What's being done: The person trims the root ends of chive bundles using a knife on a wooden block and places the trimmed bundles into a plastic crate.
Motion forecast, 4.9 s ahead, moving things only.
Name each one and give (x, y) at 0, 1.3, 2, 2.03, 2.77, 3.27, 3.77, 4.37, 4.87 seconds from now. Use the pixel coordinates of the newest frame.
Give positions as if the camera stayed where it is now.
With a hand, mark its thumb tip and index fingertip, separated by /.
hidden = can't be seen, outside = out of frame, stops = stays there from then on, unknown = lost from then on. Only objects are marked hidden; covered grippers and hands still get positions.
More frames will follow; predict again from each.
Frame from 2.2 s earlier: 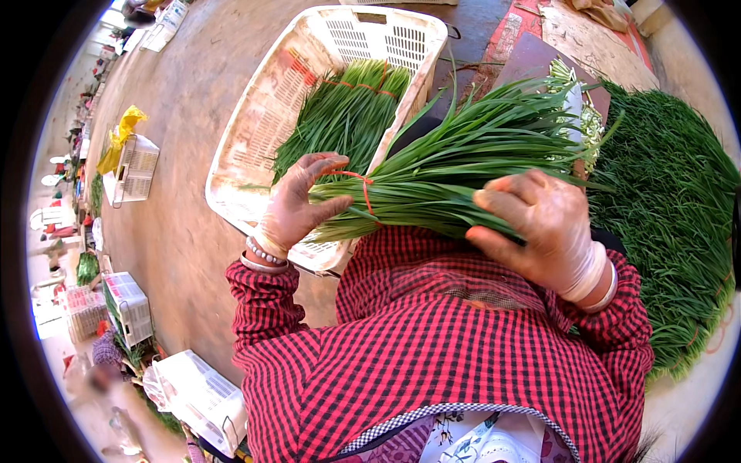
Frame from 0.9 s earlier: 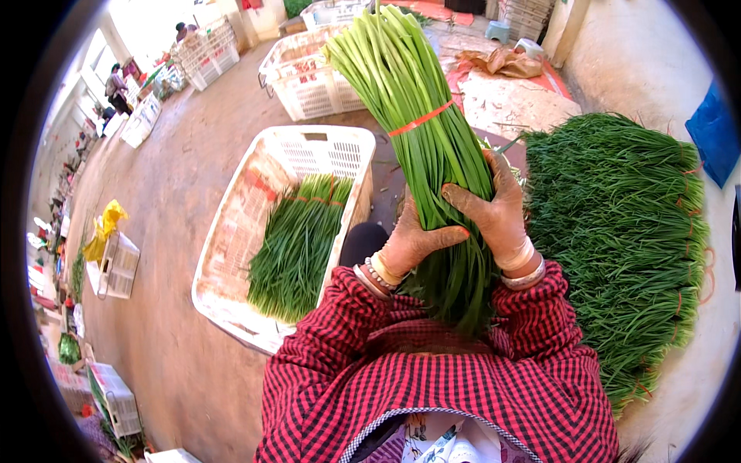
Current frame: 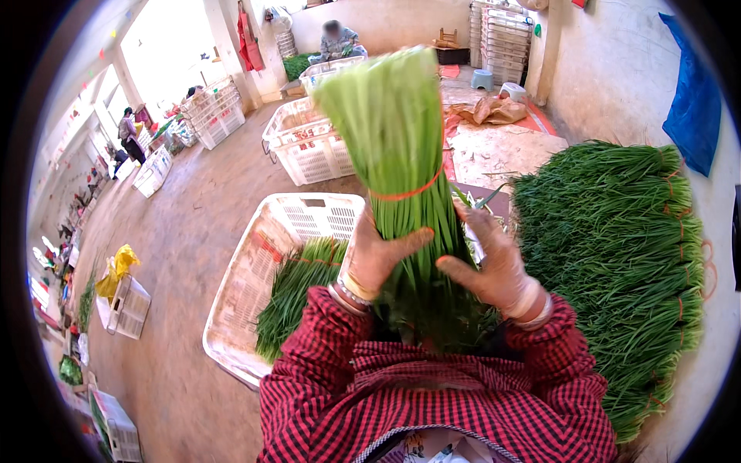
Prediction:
chive bundle with red tie: (411, 214) (372, 268) (349, 261) (348, 259) (296, 138) (288, 287) (279, 277) (280, 285) (280, 285)
left hand: (431, 233)/(415, 189) (333, 289)/(354, 278) (273, 252)/(292, 235) (268, 253)/(288, 235) (312, 260)/(302, 263) (326, 266)/(313, 264) (310, 264)/(312, 259) (318, 261)/(309, 258) (300, 276)/(284, 274)
right hand: (444, 261)/(460, 202) (437, 310)/(430, 263) (431, 268)/(413, 227) (430, 266)/(411, 225) (347, 158)/(333, 140) (308, 266)/(288, 262) (296, 262)/(281, 256) (317, 258)/(312, 251) (348, 240)/(339, 237)

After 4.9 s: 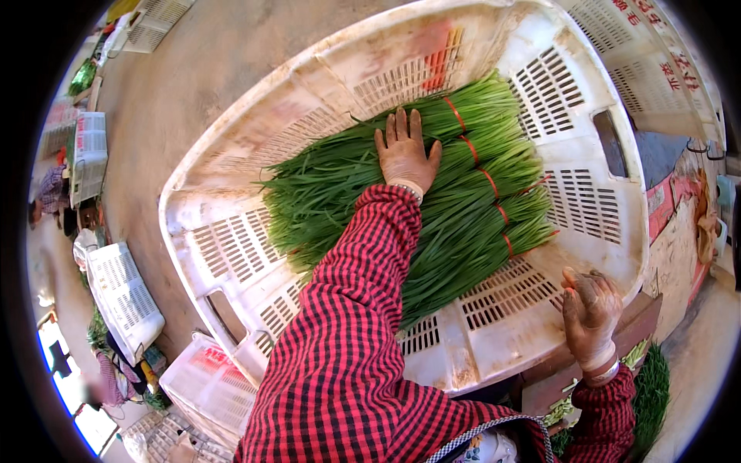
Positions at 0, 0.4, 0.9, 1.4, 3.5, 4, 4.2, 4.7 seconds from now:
chive bundle with long-tailed red tie: hidden hidden hidden hidden hidden (595, 459) outside outside
left hand: (433, 140)/(409, 110) (320, 158)/(305, 155) (311, 159)/(303, 157) (276, 176)/(281, 174) (499, 374)/(487, 360) (620, 379)/(613, 366) (643, 427)/(650, 408) unknown

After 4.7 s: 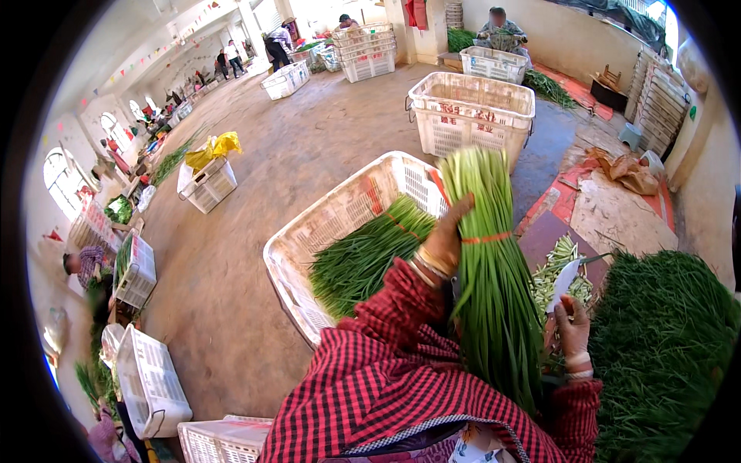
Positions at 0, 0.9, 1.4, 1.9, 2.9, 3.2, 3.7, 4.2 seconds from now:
chive bundle with long-tailed red tie: (492, 278) (473, 265) (471, 258) (470, 266) (552, 252) (552, 279) (506, 297) (536, 284)
knife with wooden handle: (560, 295) (575, 304) (549, 309) (548, 313) (545, 293) (546, 297) (549, 305) hidden
left hand: (469, 196)/(485, 189) (530, 305)/(543, 267) (537, 311)/(541, 276) (529, 309)/(535, 279) (551, 279)/(580, 238) (514, 322)/(555, 312) (495, 269)/(516, 283) (525, 266)/(533, 262)
right hand: (551, 315)/(555, 305) (563, 339)/(570, 332) (544, 349)/(555, 345) (542, 346)/(550, 349) (539, 312)/(539, 316) (564, 298)/(535, 298) (518, 322)/(511, 307) (579, 264)/(591, 253)

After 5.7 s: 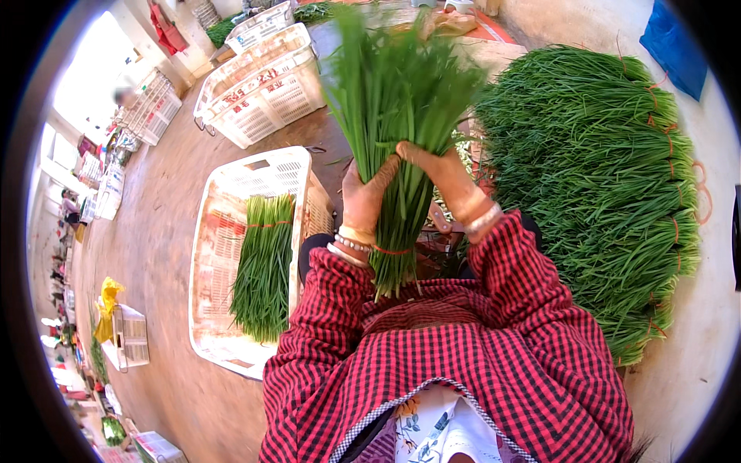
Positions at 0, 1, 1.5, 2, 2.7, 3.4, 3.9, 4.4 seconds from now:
chive bundle with long-tailed red tie: (399, 156) (391, 186) (384, 181) (386, 178) (384, 175) (378, 176) (379, 179) (343, 173)
left hand: (384, 159)/(381, 149) (341, 184)/(354, 173) (340, 185)/(353, 169) (341, 186)/(352, 169) (344, 185)/(351, 169) (341, 184)/(347, 164) (323, 188)/(338, 172) (294, 155)/(310, 141)
right hand: (406, 154)/(409, 128) (443, 170)/(441, 152) (432, 147)/(431, 125) (438, 138)/(442, 133) (442, 125)/(440, 115) (413, 205)/(393, 173) (437, 223)/(426, 208) (453, 213)/(445, 188)

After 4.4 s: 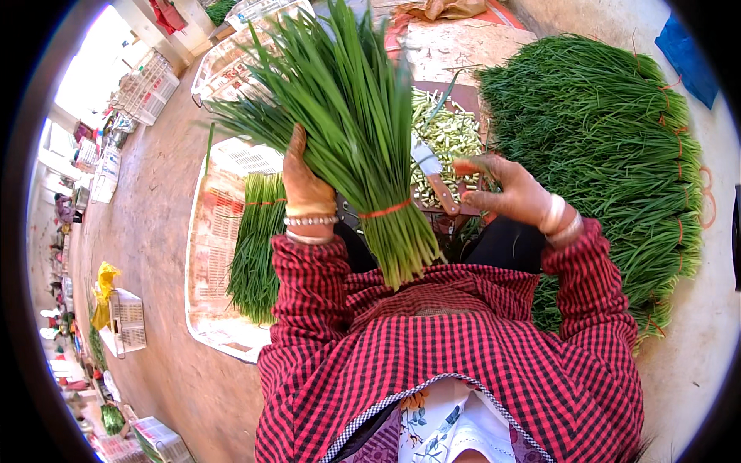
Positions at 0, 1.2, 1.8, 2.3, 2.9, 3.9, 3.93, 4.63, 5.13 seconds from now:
chive bundle with long-tailed red tie: (353, 145) (422, 171) (332, 186) (337, 183) (325, 194) (316, 203) (317, 202) (322, 197) (311, 204)
left hand: (302, 125)/(319, 111) (377, 185)/(411, 193) (298, 182)/(322, 162) (302, 183)/(321, 166) (285, 193)/(309, 169) (276, 199)/(298, 174) (276, 199)/(299, 174) (286, 195)/(308, 173) (272, 203)/(292, 181)
right hand: (470, 193)/(462, 166) (452, 187)/(427, 196) (419, 240)/(421, 223) (417, 230)/(420, 223) (439, 248)/(440, 250) (460, 198)/(455, 196) (465, 187)/(461, 183) (414, 239)/(414, 227) (461, 259)/(465, 253)

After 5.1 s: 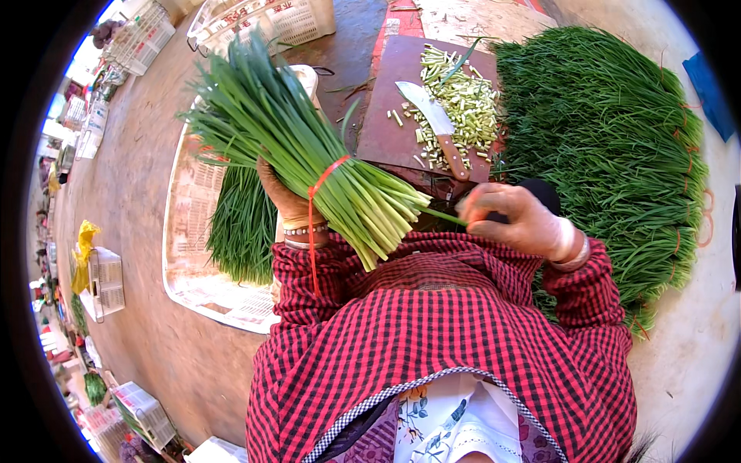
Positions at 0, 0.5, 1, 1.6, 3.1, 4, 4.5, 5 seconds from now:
chive bundle with long-tailed red tie: (307, 153) (323, 152) (314, 153) (287, 159) (358, 109) (386, 127) (329, 131) (265, 156)
single chive leaf: hidden hidden hidden hidden hidden hidden (421, 189) (479, 188)
left hand: (262, 150)/(288, 126) (277, 145)/(304, 124) (272, 146)/(294, 124) (260, 146)/(279, 127) (311, 98)/(333, 82) (357, 107)/(379, 91) (307, 113)/(320, 100) (227, 168)/(239, 139)
right hand: (475, 230)/(480, 224) (401, 201)/(394, 179) (446, 202)/(443, 192) (441, 196)/(433, 172) (393, 169)/(396, 110) (453, 162)/(439, 167) (438, 204)/(446, 200) (561, 212)/(566, 215)

